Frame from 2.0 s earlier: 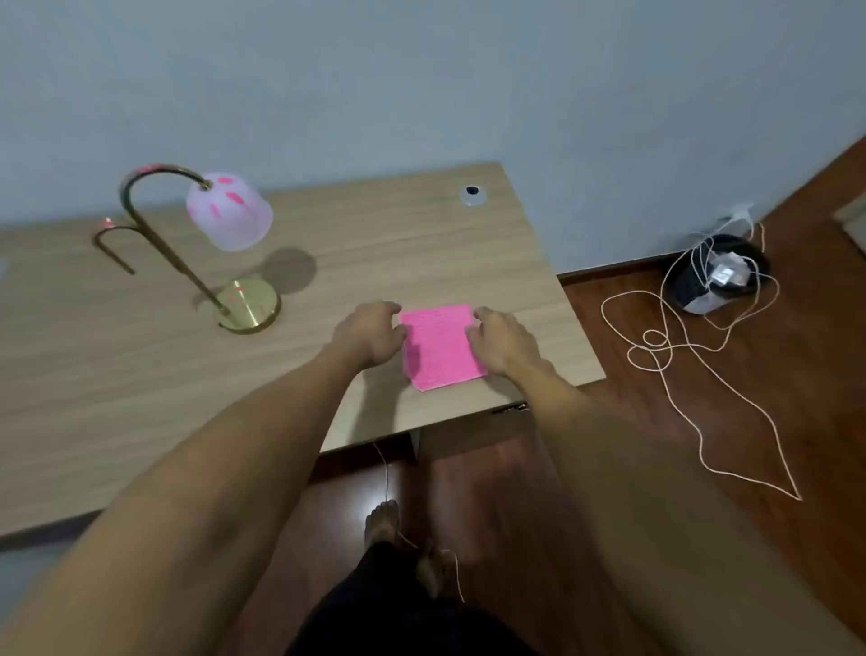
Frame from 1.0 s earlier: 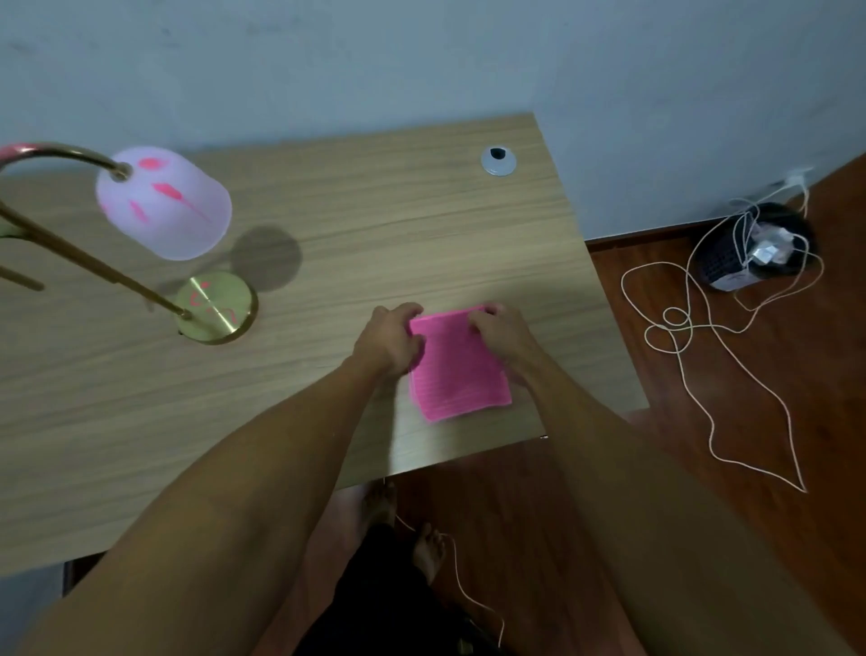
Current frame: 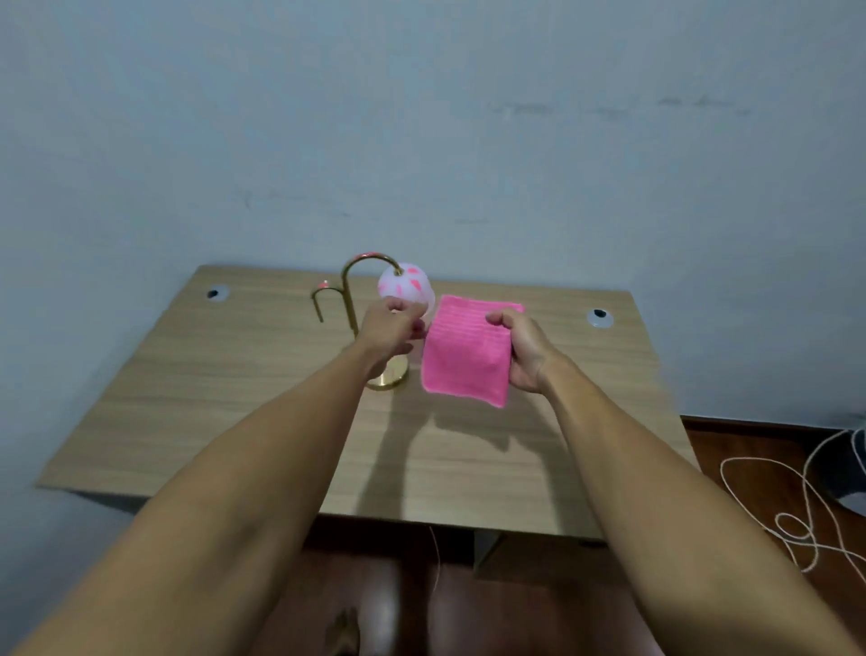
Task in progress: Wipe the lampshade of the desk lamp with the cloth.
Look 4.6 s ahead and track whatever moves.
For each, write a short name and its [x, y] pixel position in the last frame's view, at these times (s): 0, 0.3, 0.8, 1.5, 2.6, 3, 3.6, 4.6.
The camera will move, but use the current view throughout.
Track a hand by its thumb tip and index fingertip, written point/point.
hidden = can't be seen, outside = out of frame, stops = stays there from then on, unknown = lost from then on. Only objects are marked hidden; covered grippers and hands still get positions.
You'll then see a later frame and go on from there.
pink cloth: [470, 349] [462, 303] [396, 264] [392, 267] [414, 291] [399, 265] [411, 280] [402, 307]
left hand: [426, 307]/[420, 314] [341, 266]/[331, 275] [347, 268]/[350, 268] [346, 267]/[345, 276] [345, 266]/[339, 276] [344, 265]/[341, 275] [347, 265]/[347, 273] [347, 267]/[349, 274]
right hand: [486, 320]/[483, 328] [481, 271]/[463, 293] [390, 256]/[392, 248] [394, 274]/[387, 249] [430, 273]/[405, 273] [405, 269]/[389, 253] [408, 280]/[415, 260] [391, 312]/[434, 295]

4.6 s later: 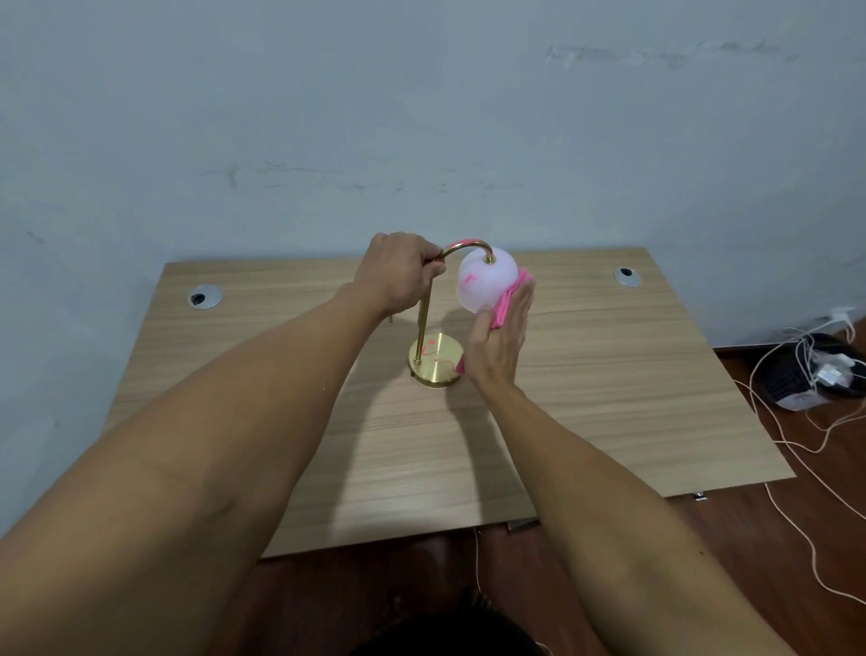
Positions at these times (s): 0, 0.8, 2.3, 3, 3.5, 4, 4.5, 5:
pink cloth: [506, 300] [499, 266] [511, 279] [501, 283] [495, 288] [512, 375] [522, 281] [511, 346]
right hand: [491, 308]/[531, 282] [495, 249]/[471, 248] [488, 320]/[499, 262] [450, 316]/[457, 272] [459, 352]/[458, 305] [522, 323]/[505, 347] [526, 281]/[517, 246] [544, 306]/[527, 320]

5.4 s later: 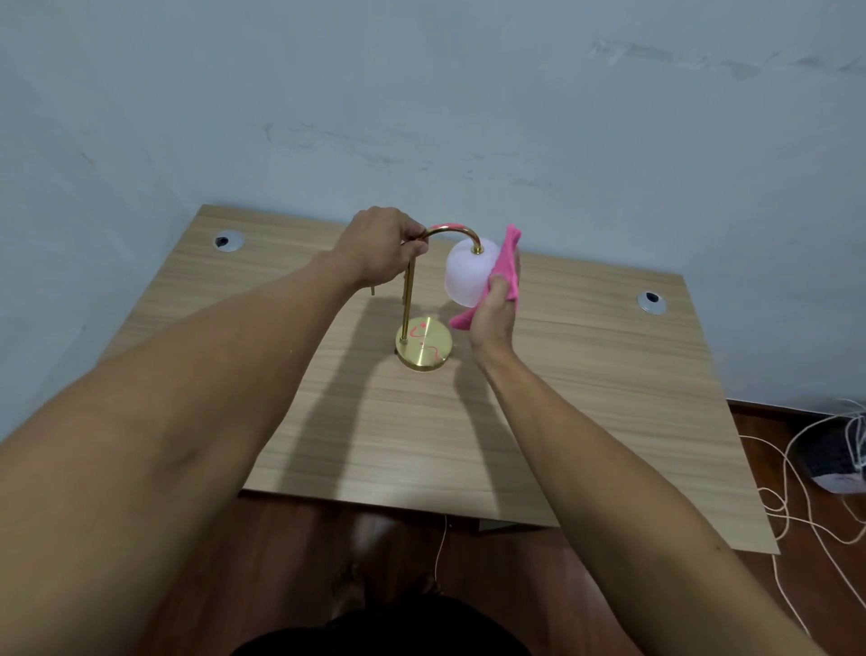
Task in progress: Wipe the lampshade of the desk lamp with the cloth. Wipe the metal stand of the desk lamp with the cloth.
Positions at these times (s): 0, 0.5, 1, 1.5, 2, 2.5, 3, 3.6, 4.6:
pink cloth: [502, 276] [498, 277] [493, 288] [495, 273] [487, 280] [456, 370] [518, 228] [454, 237] [460, 238]
left hand: [421, 245]/[421, 251] [422, 245]/[420, 253] [422, 245]/[418, 252] [422, 246]/[421, 252] [423, 246]/[423, 252] [421, 247]/[420, 255] [382, 298]/[361, 263] [381, 282]/[374, 294] [378, 282]/[369, 296]
right hand: [497, 274]/[512, 234] [506, 265]/[505, 239] [472, 284]/[514, 252] [456, 289]/[494, 248] [431, 306]/[443, 266] [496, 341]/[477, 348] [531, 213]/[512, 222] [425, 246]/[426, 221] [441, 247]/[451, 205]

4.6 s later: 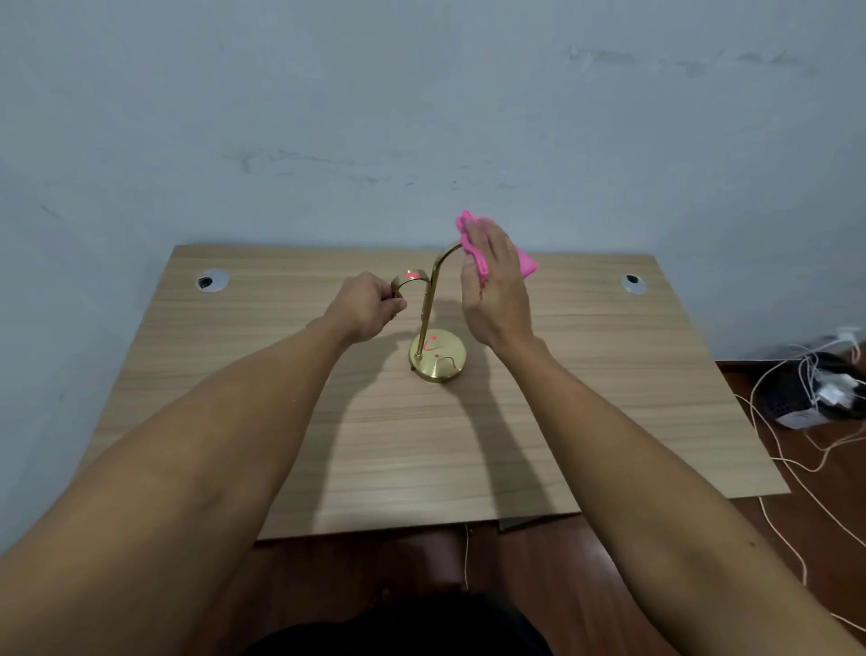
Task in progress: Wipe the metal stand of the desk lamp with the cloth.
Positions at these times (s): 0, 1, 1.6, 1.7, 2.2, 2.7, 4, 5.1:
pink cloth: [487, 250] [464, 273] [429, 337] [431, 339] [468, 286] [446, 330] [452, 308] [466, 277]
right hand: [471, 261]/[472, 219] [501, 252]/[475, 252] [436, 299]/[421, 292] [437, 293]/[423, 310] [498, 245]/[464, 247] [485, 291]/[460, 310] [488, 276]/[463, 281] [519, 260]/[486, 252]

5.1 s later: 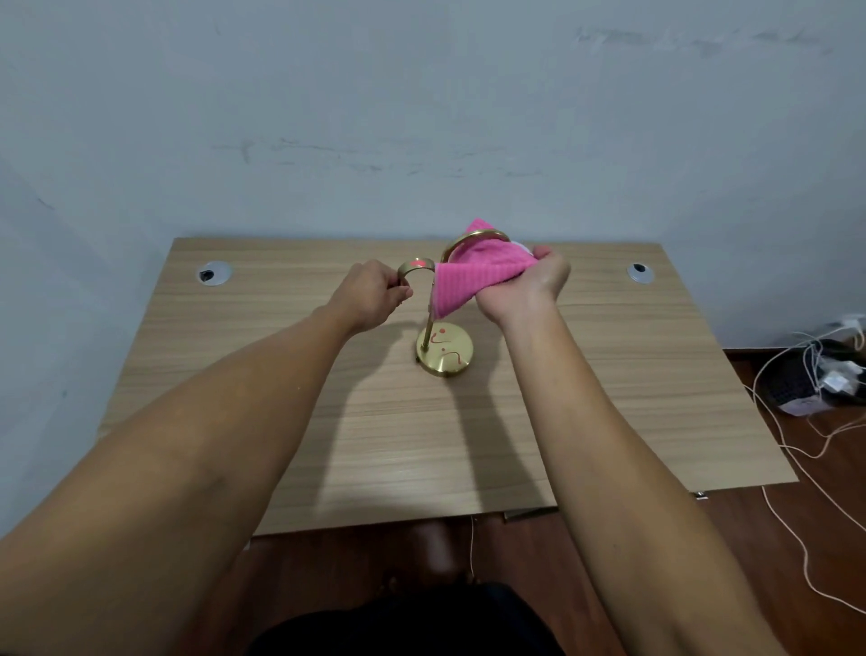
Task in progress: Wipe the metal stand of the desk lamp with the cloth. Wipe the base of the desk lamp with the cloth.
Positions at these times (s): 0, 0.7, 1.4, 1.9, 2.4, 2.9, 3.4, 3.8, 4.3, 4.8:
pink cloth: [476, 268] [454, 271] [427, 287] [419, 296] [442, 327] [425, 286] [503, 369] [507, 358] [458, 334] [467, 324]
left hand: [405, 290]/[397, 306] [407, 304]/[410, 300] [403, 310]/[410, 312] [400, 313]/[405, 321] [405, 312]/[410, 315] [405, 313]/[412, 317] [400, 300]/[406, 304] [414, 323]/[403, 313] [436, 371]/[409, 344] [447, 360]/[412, 324]
right hand: [531, 250]/[497, 242] [408, 293]/[406, 253] [416, 303]/[409, 272] [416, 319]/[408, 291] [453, 301]/[424, 294] [420, 300]/[407, 276] [522, 330]/[488, 330] [519, 323]/[500, 318] [445, 313]/[437, 332] [447, 325]/[434, 316]

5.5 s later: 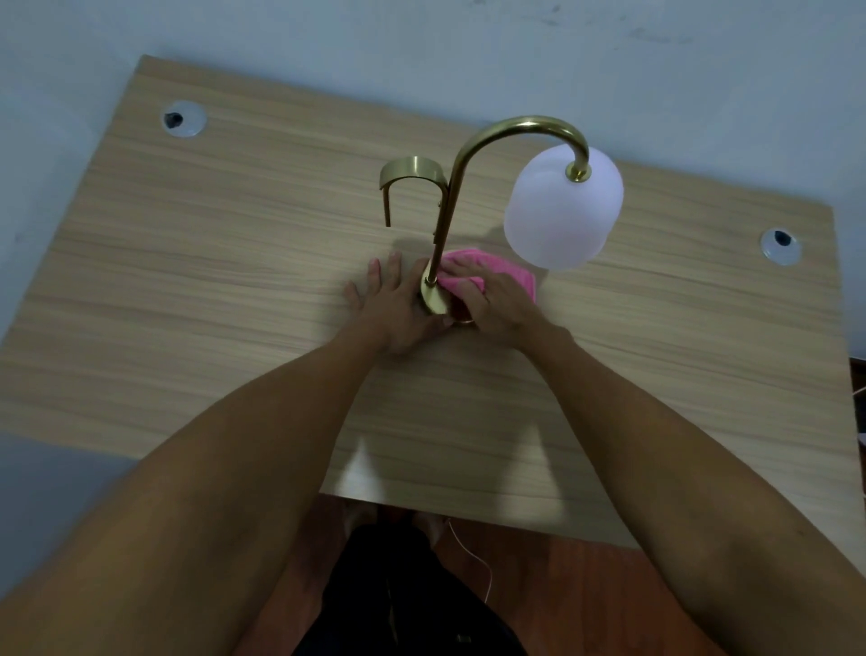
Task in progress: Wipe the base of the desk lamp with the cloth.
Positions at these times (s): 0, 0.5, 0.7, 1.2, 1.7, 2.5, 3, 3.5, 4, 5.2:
pink cloth: [487, 275] [494, 276] [501, 284] [487, 287] [506, 278] [499, 283] [500, 317] [491, 309] [518, 304] [477, 278]
left hand: [454, 316]/[422, 252] [453, 319]/[429, 250] [452, 319]/[429, 251] [454, 318]/[429, 250] [449, 320]/[428, 251] [456, 316]/[433, 252] [475, 214]/[460, 231] [469, 219]/[456, 244] [462, 223]/[454, 238] [461, 223]/[457, 245]
right hand: [454, 281]/[438, 275] [464, 275]/[451, 273] [479, 289]/[461, 287] [460, 299]/[440, 292] [488, 284]/[467, 285] [470, 285]/[455, 278] [468, 326]/[453, 312] [463, 315]/[454, 317] [478, 298]/[482, 268] [469, 260]/[442, 273]

